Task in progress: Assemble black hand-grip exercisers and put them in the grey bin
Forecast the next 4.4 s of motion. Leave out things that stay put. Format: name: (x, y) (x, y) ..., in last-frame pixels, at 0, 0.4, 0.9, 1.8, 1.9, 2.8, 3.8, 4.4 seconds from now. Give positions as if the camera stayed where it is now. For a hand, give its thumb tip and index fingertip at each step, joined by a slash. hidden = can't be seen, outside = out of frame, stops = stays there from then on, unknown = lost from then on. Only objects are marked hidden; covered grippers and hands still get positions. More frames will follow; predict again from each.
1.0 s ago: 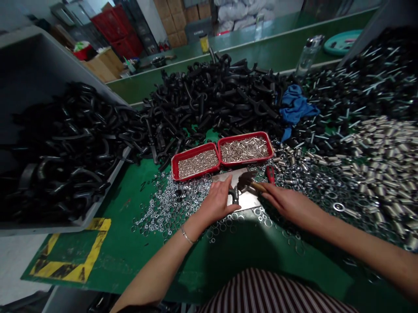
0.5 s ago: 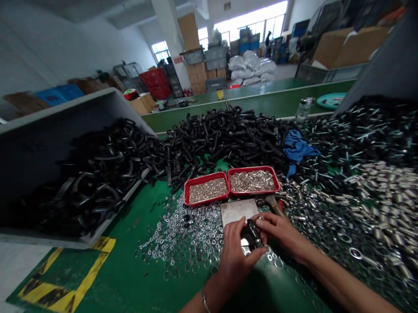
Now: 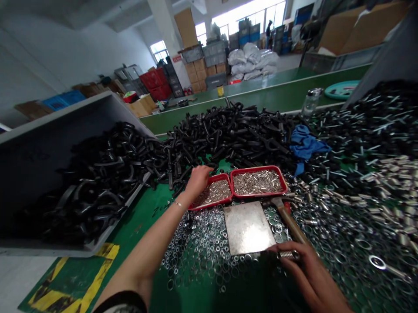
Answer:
black hand-grip exerciser with hooked handle: (281, 257) (276, 240) (274, 247) (259, 244) (257, 242) (251, 242) (244, 233) (244, 233)
black plastic lever handle: hidden (211, 161) (186, 151) (242, 228) (243, 226) (240, 229) (230, 235) (230, 235)
left hand: (209, 174)/(215, 171) (214, 168)/(215, 171) (196, 150)/(188, 148) (246, 216)/(248, 224) (247, 218)/(248, 222) (249, 224)/(245, 222) (243, 182)/(243, 184) (229, 214)/(227, 211)
right hand: (282, 260)/(274, 249) (279, 234)/(268, 230) (279, 217)/(268, 224) (251, 223)/(257, 231) (252, 222)/(259, 232) (256, 231)/(258, 228) (249, 179)/(250, 180) (252, 210)/(253, 213)

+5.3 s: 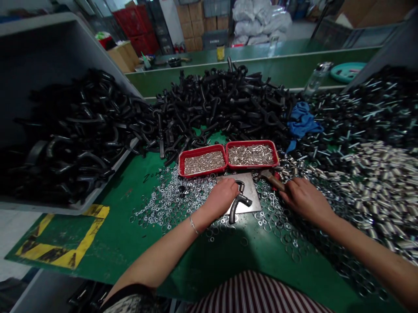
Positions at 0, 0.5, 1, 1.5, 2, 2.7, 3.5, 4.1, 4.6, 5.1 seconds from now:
wooden-handled hammer: (291, 193) (278, 193) (282, 191) (332, 197) stops
black plastic lever handle: hidden hidden hidden (228, 206) (233, 206) (233, 199) (234, 201) (233, 204) stops
red-handled screwdriver: (277, 177) (277, 177) (277, 177) (277, 177) (288, 168) (252, 178) (257, 177) (260, 173) hidden hidden
left hand: (240, 192)/(236, 193) (241, 204)/(240, 193) (239, 203)/(231, 182) (229, 196)/(227, 188) (237, 200)/(232, 189) (238, 202)/(232, 189) (239, 202)/(232, 189) (238, 201)/(231, 189) (198, 166)/(199, 169) (200, 163)/(200, 164)
right hand: (282, 193)/(288, 194) (271, 197)/(269, 196) (277, 194)/(274, 197) (284, 180)/(287, 184) (279, 172)/(285, 170) (246, 180)/(249, 178) (251, 179)/(255, 179) (252, 179)/(251, 174) (244, 172)/(243, 172) (214, 159)/(215, 160)

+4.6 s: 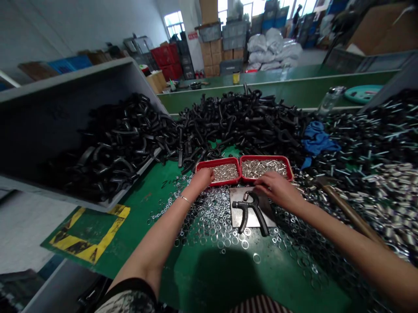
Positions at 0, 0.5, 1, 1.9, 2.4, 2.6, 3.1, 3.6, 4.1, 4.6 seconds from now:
wooden-handled hammer: (349, 211) (349, 211) (349, 211) (349, 211) (349, 211) (349, 211) (360, 219) (356, 214) (357, 214) hidden
left hand: (213, 176)/(214, 179) (215, 173)/(214, 174) (214, 171)/(215, 172) (237, 196)/(238, 196) (248, 206)/(248, 205) (248, 205)/(248, 205) (248, 206)/(248, 206) (248, 205)/(248, 206) (249, 206)/(249, 208) (251, 214)/(242, 205)
right hand: (258, 184)/(257, 185) (228, 170)/(229, 171) (246, 176)/(248, 176) (253, 205)/(253, 207) (252, 206)/(250, 207) (255, 206)/(251, 205) (339, 207)/(337, 205) (339, 207)/(339, 201) (338, 207)/(338, 200) unknown

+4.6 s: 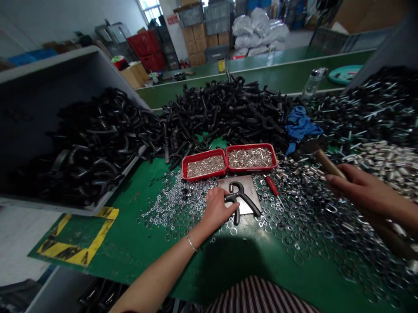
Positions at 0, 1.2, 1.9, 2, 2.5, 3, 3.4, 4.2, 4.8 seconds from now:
left hand: (237, 203)/(229, 195) (208, 168)/(209, 169) (200, 160)/(203, 160) (202, 162)/(203, 160) (219, 177)/(218, 175) (236, 181)/(238, 182) (238, 181)/(239, 183) (239, 181)/(240, 183) (242, 185)/(242, 185)

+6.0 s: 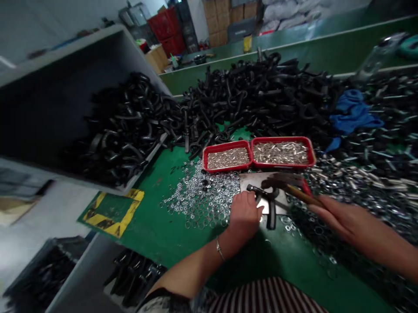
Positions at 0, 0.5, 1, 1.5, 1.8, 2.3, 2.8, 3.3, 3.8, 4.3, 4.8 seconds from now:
wooden-handled hammer: (313, 202) hidden hidden hidden hidden (409, 238) stops
black hand-grip exerciser with hooked handle: (265, 201) (165, 212) (150, 224) stops
black plastic lever handle: (256, 202) (155, 220) (141, 232) stops
silver coil spring: hidden hidden hidden hidden hidden hidden hidden outside (337, 176) (313, 183) (281, 196)
left hand: (263, 204)/(255, 194) (160, 222)/(159, 216) (192, 211)/(176, 198) (206, 187)/(201, 176) (178, 209)/(181, 200) (195, 210)/(193, 206) (282, 249)/(280, 249) (284, 236)/(283, 235) (286, 198)/(283, 195) (278, 193)/(274, 189) (276, 195)/(275, 192)

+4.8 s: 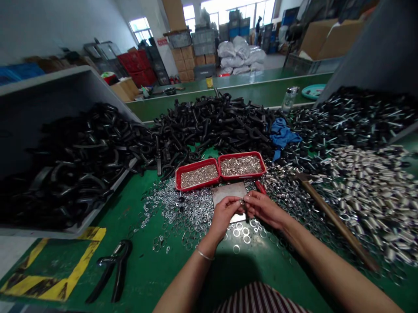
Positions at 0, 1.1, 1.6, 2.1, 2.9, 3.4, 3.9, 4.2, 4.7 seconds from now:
silver coil spring: (244, 202) (228, 202) (226, 203) (244, 202) (242, 196) (217, 198) (218, 193) (221, 193) (232, 207)
black plastic lever handle: hidden hidden (156, 176) (158, 186) (162, 191) stops
left hand: (240, 202)/(240, 200) (152, 169)/(149, 158) (158, 183)/(155, 177) (159, 190)/(157, 180) (230, 198)/(226, 191) (224, 202)/(223, 206) (225, 192)/(228, 195) (226, 193)/(228, 194) (236, 206)/(237, 207)
right hand: (245, 197)/(247, 200) (226, 205)/(226, 202) (225, 206)/(227, 200) (243, 201)/(243, 197) (242, 196)/(242, 193) (242, 226)/(241, 226) (241, 205)/(240, 204) (234, 201)/(232, 201) (238, 208)/(234, 215)

